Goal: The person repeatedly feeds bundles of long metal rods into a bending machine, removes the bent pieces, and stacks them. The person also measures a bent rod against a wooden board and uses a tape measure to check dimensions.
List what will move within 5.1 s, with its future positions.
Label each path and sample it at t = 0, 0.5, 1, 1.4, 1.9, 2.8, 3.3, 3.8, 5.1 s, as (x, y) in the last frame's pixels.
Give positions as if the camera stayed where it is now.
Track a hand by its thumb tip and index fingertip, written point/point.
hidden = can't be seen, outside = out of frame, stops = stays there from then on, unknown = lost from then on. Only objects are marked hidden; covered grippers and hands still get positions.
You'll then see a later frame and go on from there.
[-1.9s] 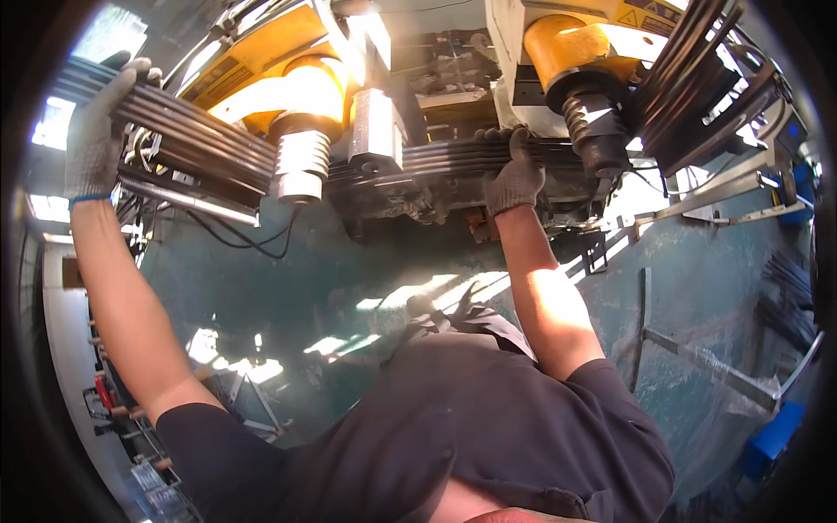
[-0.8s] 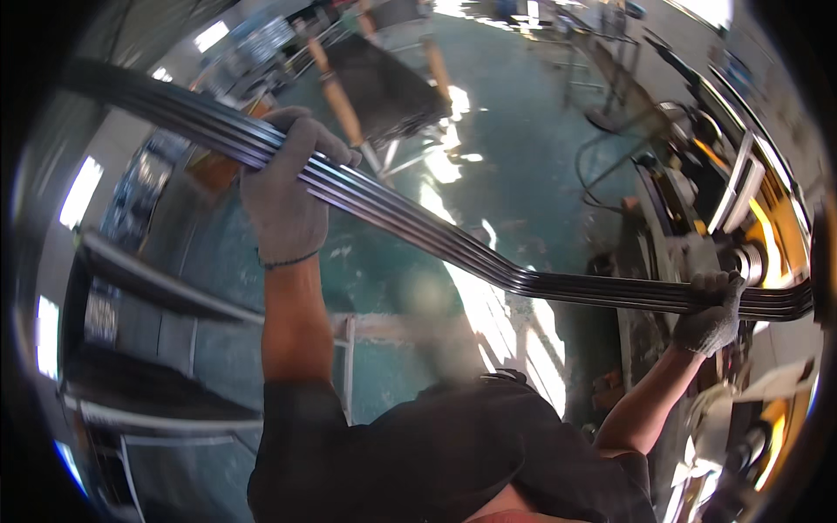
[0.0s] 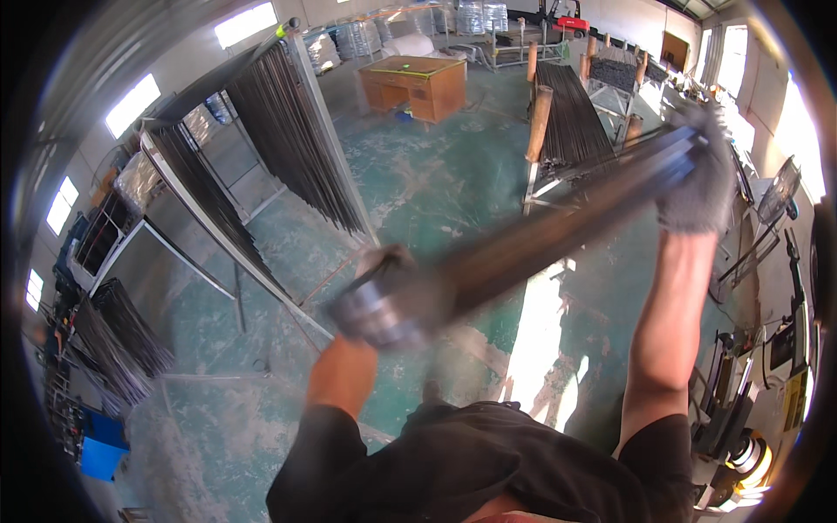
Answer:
bundle of bent metal rods: (549, 229) (254, 87) (218, 77) hidden hidden hidden hidden hidden hidden
cart loaded with straight rods: (570, 120) (570, 120) (570, 120) (570, 120) (570, 120) (584, 122) (587, 133) stops
left hand: (392, 242)/(390, 245) (254, 314)/(259, 316) (182, 234)/(193, 222) (350, 274)/(355, 275) (443, 189)/(447, 195) (560, 102)/(552, 98) (553, 106)/(545, 105) (551, 109)/(545, 107) (544, 111)/(540, 110)
right hand: (710, 113)/(695, 119) (342, 28)/(334, 30) (260, 48)/(270, 37) (316, 163)/(327, 164) (492, 121)/(497, 126) (630, 136)/(638, 132) (635, 133)/(640, 134) (637, 136)/(643, 138) (605, 195)/(623, 198)

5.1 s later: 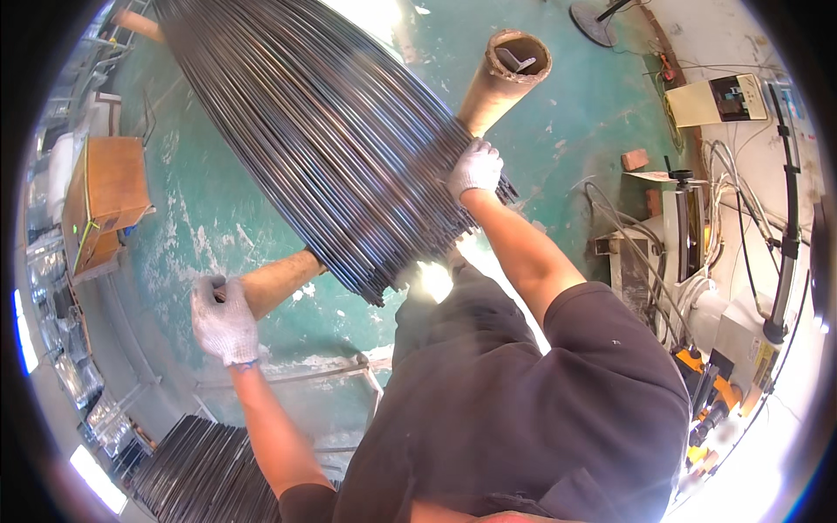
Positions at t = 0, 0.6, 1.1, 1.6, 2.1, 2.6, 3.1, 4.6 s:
cart loaded with straight rods: (307, 118) (354, 129) stops
bundle of dark metal rods: hidden hidden hidden (457, 228) (494, 310) (615, 414) (681, 418) (689, 393)
left hand: (229, 284)/(220, 283) (223, 284)/(214, 282) (226, 280)/(216, 281) (440, 256)/(436, 251) (518, 303)/(516, 314) (646, 372)/(645, 369) (730, 359)/(730, 347) (725, 336)/(722, 336)
right hand: (445, 171)/(480, 144) (442, 183)/(446, 173) (441, 196)/(442, 195) (528, 351)/(539, 353) (562, 421)/(565, 425) (610, 448)/(615, 445) (654, 447)/(653, 443) (673, 428)/(674, 425)

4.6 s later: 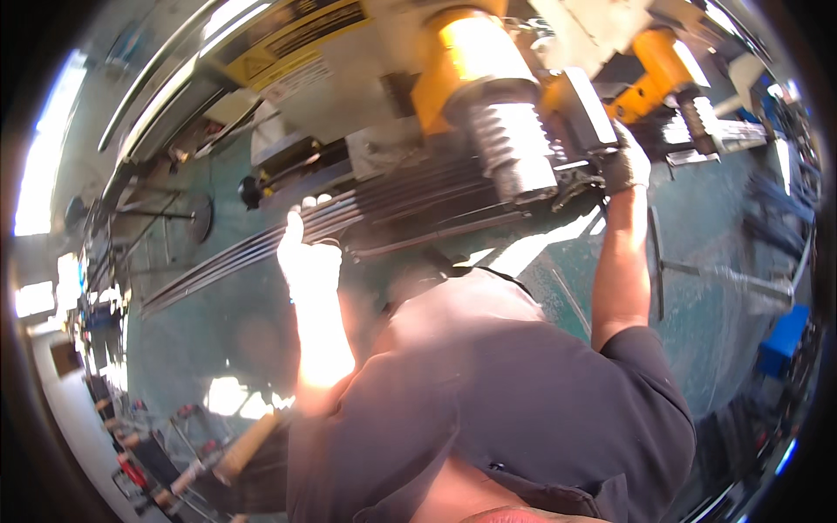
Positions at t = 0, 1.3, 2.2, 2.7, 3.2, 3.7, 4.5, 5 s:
bundle of dark metal rods: (471, 183) (477, 169) (392, 200) (375, 206) (386, 204) (504, 155) (574, 141) (574, 141)
left hand: (291, 211)/(303, 200) (156, 303)/(164, 307) (140, 310)/(144, 306) (149, 307)/(150, 300) (150, 307)/(148, 299) (147, 306)/(152, 295) (285, 278)/(282, 266) (379, 233)/(391, 230)
right hand: (601, 133)/(596, 123) (571, 243)/(566, 227) (499, 274)/(495, 278) (483, 280)/(483, 285) (483, 288)/(479, 296) (477, 299)/(474, 311) (533, 245)/(530, 255) (567, 236)/(569, 243)

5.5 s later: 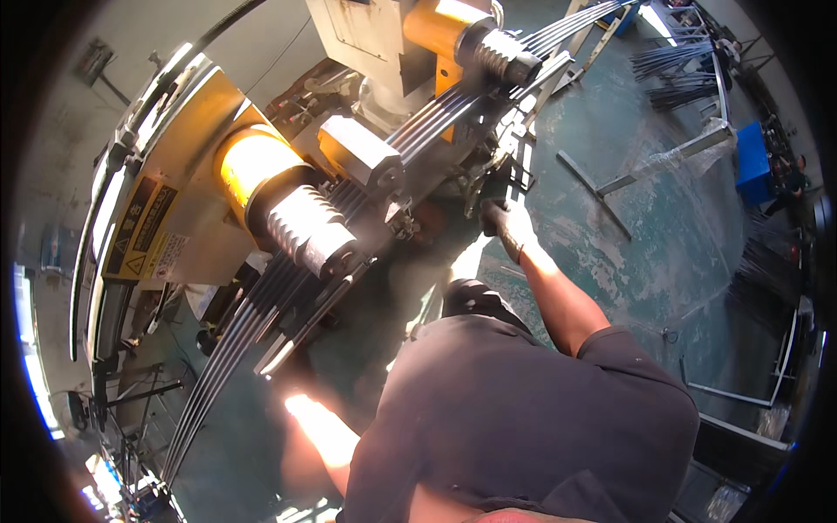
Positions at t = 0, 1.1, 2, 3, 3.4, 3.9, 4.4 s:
bundle of dark metal rods: (405, 144) (405, 146) (418, 138) (417, 139) (410, 143) (425, 146) (425, 145)
left hand: (269, 339)/(280, 326) (119, 420)/(122, 404) (72, 105)/(70, 123) unknown
right hand: (488, 204)/(485, 211) (430, 85)/(423, 91) (432, 89)/(425, 91) (431, 90)/(425, 91) (435, 85)/(424, 88) (431, 102)/(426, 107) (435, 105)/(429, 110)

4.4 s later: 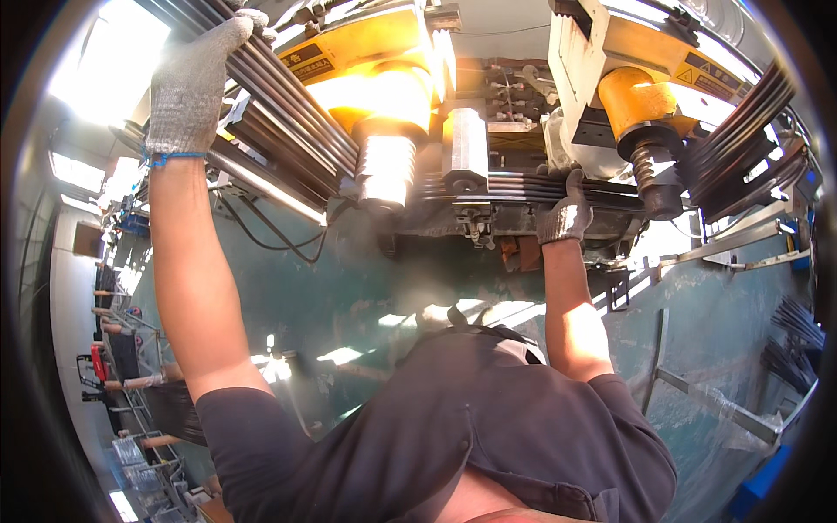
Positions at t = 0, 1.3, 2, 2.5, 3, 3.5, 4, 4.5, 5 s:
bundle of dark metal rods: (510, 187) (619, 335) (735, 498) hidden hidden hidden hidden hidden hidden
single U-shaped metal rod: hidden hidden hidden hidden hidden (765, 444) (766, 445) (719, 491) (742, 483)
left hand: (240, 26)/(253, 17) (264, 283)/(278, 263) (585, 433)/(587, 426) (640, 420)/(639, 407) (609, 435)/(608, 427) (597, 441)/(596, 431) (553, 444)/(547, 431) (555, 445)/(554, 430) (614, 424)/(609, 412)
right hand: (581, 170)/(574, 169) (667, 327)/(660, 326) (756, 460)/(754, 458) unknown

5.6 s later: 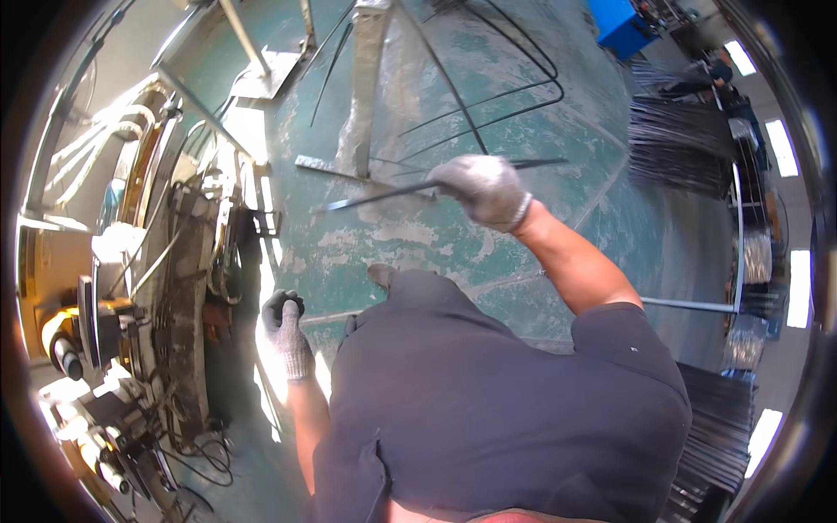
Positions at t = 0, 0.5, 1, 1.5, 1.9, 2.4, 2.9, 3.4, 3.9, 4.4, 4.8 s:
single U-shaped metal rod: (477, 177) (330, 147) (316, 468) outside outside outside outside outside outside outside outside
left hand: (291, 303)/(285, 292) (299, 332)/(294, 327) (301, 496)/(295, 482) outside outside outside outside outside outside outside outside
right hand: (442, 191)/(436, 182) (401, 161)/(389, 153) (326, 464)/(312, 463) outside outside outside outside outside outside outside outside

